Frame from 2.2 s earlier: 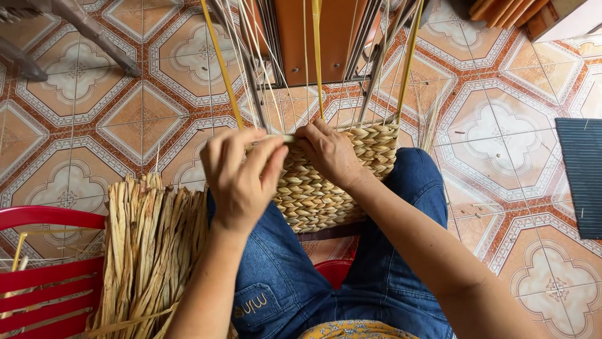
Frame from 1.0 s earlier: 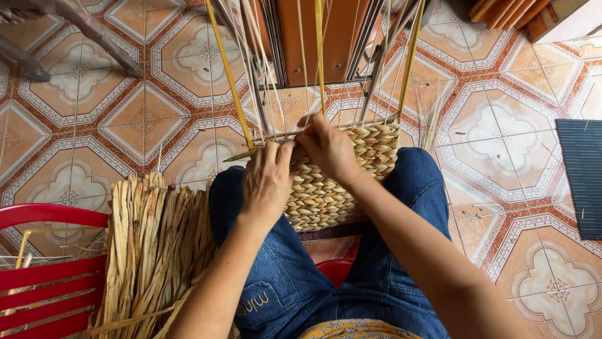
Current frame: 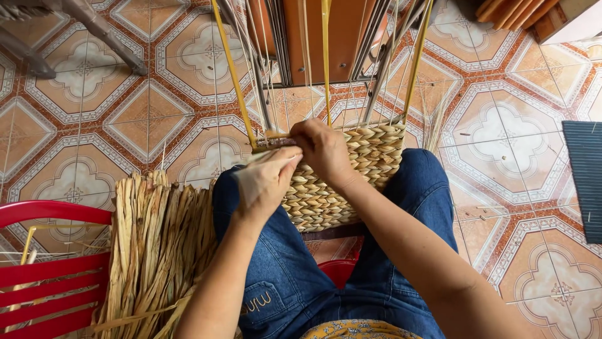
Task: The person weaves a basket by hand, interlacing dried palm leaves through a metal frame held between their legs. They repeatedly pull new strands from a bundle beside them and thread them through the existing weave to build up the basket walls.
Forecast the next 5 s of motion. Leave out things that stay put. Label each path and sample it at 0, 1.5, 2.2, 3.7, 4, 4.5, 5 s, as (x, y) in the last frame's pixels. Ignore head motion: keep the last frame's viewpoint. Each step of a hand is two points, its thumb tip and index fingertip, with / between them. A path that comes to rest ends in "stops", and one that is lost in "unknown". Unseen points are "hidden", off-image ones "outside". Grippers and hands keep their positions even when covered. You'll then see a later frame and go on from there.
woven basket on metal frame: (337, 171) (330, 169) (331, 170) (322, 169) (325, 170) (332, 168) (335, 169)
short greenish dried leaf strand: (280, 147) (268, 162) (269, 164) hidden (250, 137) hidden hidden
long tan dried leaf strand: hidden (140, 223) (119, 216) (191, 213) (245, 170) (206, 203) (207, 207)
left hand: (298, 154)/(298, 150) (158, 211)/(154, 212) (55, 130)/(60, 117) (265, 151)/(269, 137) (252, 151)/(239, 138) (275, 143)/(278, 141) (257, 148)/(257, 150)
right hand: (296, 134)/(297, 130) (298, 137)/(293, 133) (297, 142)/(295, 133) (290, 121)/(295, 118) (274, 142)/(276, 137) (283, 134)/(284, 129) (280, 132)/(285, 127)

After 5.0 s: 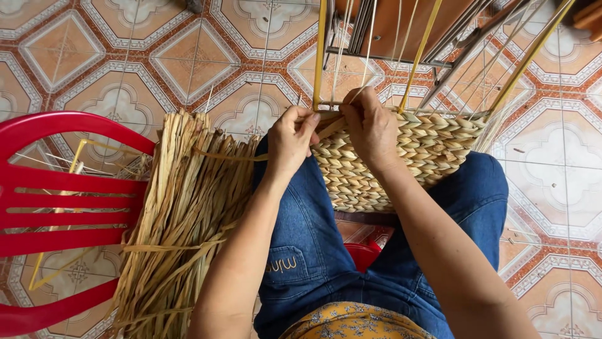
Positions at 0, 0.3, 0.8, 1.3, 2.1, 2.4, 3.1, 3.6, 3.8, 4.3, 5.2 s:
long tan dried leaf strand: (252, 158) (270, 157) (274, 156) (274, 157) (274, 168) (273, 167) (281, 151) (277, 165) (272, 170) (255, 145) (256, 138)
long golden dried leaf strand: hidden hidden hidden hidden hidden hidden (217, 149) (221, 132) (181, 170) (239, 183) (229, 187)
left hand: (315, 113)/(313, 115) (200, 129)/(197, 127) (209, 155)/(204, 147) (208, 153)/(203, 143) (214, 150)/(210, 146) (210, 149)/(207, 142) (207, 137)/(207, 144) (230, 96)/(232, 90) (132, 6)/(141, 7) (335, 120)/(335, 117) (333, 127)/(331, 115)
right hand: (346, 102)/(353, 98) (345, 107)/(353, 104) (348, 109)/(351, 106) (350, 109)/(354, 106) (351, 110)/(353, 108) (350, 111)/(352, 108) (350, 106)/(352, 105) (350, 111)/(353, 109) (351, 112)/(353, 112) (356, 137)/(360, 135) (351, 102)/(354, 102)

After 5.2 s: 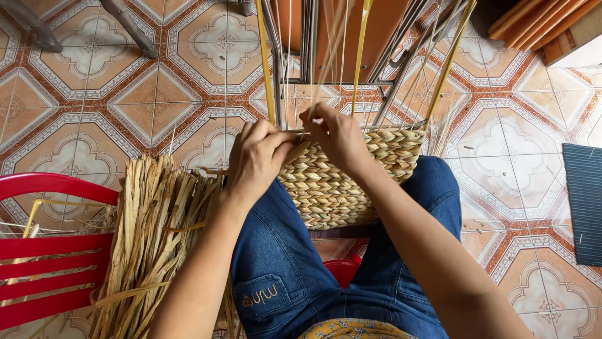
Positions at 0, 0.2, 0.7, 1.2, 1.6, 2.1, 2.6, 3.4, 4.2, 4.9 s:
long tan dried leaf strand: (221, 172) (227, 166) (277, 138) (259, 139) (228, 153) (270, 157) (270, 152) (231, 145) (246, 130) (258, 131)
long golden dried leaf strand: (200, 225) (204, 224) (199, 191) (197, 198) (202, 195) (199, 197) (199, 207) (212, 175) (266, 154) (276, 151)
left hand: (294, 150)/(290, 139) (287, 159)/(278, 141) (278, 149)/(273, 145) (284, 123)/(291, 116) (225, 143)/(252, 131) (267, 145)/(260, 144) (269, 154)/(270, 148) (275, 148)/(271, 151) (273, 139)/(279, 133) (275, 137)/(281, 131)
right hand: (306, 124)/(309, 124) (304, 114)/(308, 113) (284, 145)/(284, 137) (295, 132)/(297, 128) (283, 131)/(287, 129) (287, 133)/(291, 131) (288, 146)/(287, 135) (278, 135)/(281, 127) (293, 152)/(292, 138) (360, 168)/(353, 162)

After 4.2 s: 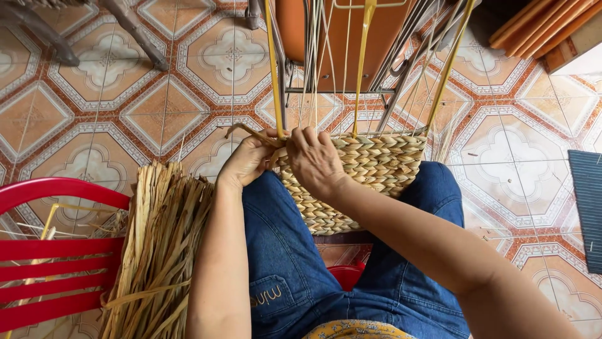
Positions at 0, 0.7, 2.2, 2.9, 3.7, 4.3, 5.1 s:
long tan dried leaf strand: (252, 133) (263, 134) (260, 155) (258, 148) (238, 148) (221, 148) (237, 138)
long golden dried leaf strand: (271, 155) (280, 153) (236, 154) (259, 128) (228, 144) (233, 146) (241, 148)
left hand: (278, 142)/(283, 136) (279, 140)/(286, 134) (264, 136)/(268, 138) (234, 120)/(238, 123) (169, 139)/(202, 142) (293, 177)/(284, 164) (271, 146)/(273, 146)
right hand: (297, 153)/(296, 140) (362, 169)/(354, 163) (369, 176)/(362, 174) (369, 177)/(361, 175) (367, 175)/(361, 173) (262, 144)/(269, 142) (255, 141)/(266, 135)

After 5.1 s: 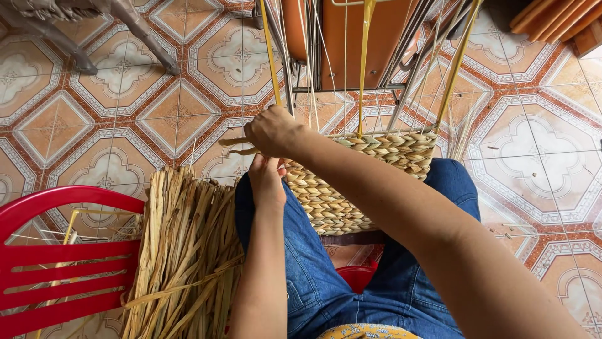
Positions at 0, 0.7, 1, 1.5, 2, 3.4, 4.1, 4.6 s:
long tan dried leaf strand: (240, 141) (267, 141) (267, 142) (269, 139) (252, 153) hidden (272, 124) (285, 145)
long golden dried leaf strand: (245, 152) hidden hidden hidden hidden hidden (257, 158) (246, 166)
left hand: (275, 149)/(276, 148) (284, 146)/(290, 143) (291, 146)/(294, 143) (289, 148)/(292, 140) (272, 139)/(280, 140) (299, 151)/(293, 139) (285, 147)/(286, 142) (268, 150)/(279, 145)
right hand: (258, 144)/(269, 138) (307, 139)/(304, 136) (307, 139)/(317, 144) (307, 134)/(305, 131) (288, 139)/(295, 129) (286, 147)/(292, 133) (276, 153)/(276, 146) (273, 178)/(271, 170)

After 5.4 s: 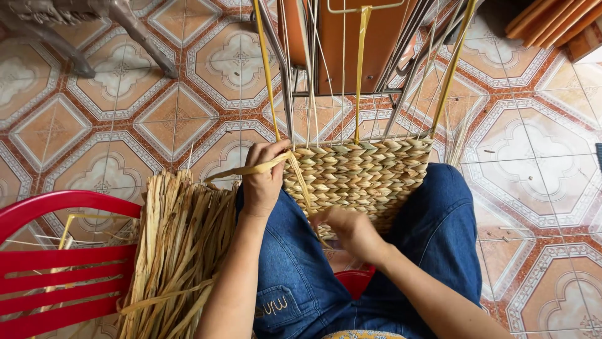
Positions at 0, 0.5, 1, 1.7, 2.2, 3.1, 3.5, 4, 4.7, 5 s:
long tan dried leaf strand: (305, 193) (308, 186) (307, 190) (305, 199) (301, 188) (296, 172) (331, 125) (347, 125) (397, 125) (320, 141)
long golden dried leaf strand: (249, 169) (277, 124) (364, 153) (382, 131) (373, 166) (371, 164) (402, 167) (386, 173) (413, 172) (414, 170)
left hand: (285, 152)/(284, 141) (279, 148)/(281, 135) (291, 148)/(288, 146) (290, 138)/(287, 139) (294, 136)/(291, 135) (292, 135)/(294, 133) (301, 137)/(300, 139) (300, 134)/(297, 132) (307, 141)/(308, 138) (303, 137)/(305, 136)
right hand: (330, 222)/(319, 218) (303, 139)/(299, 135) (383, 149)/(371, 143) (324, 154)/(314, 152) (335, 152)/(341, 149) (297, 184)/(303, 179) (340, 138)/(334, 128) (329, 133)/(326, 133) (333, 148)/(336, 134) (339, 145)/(338, 137)

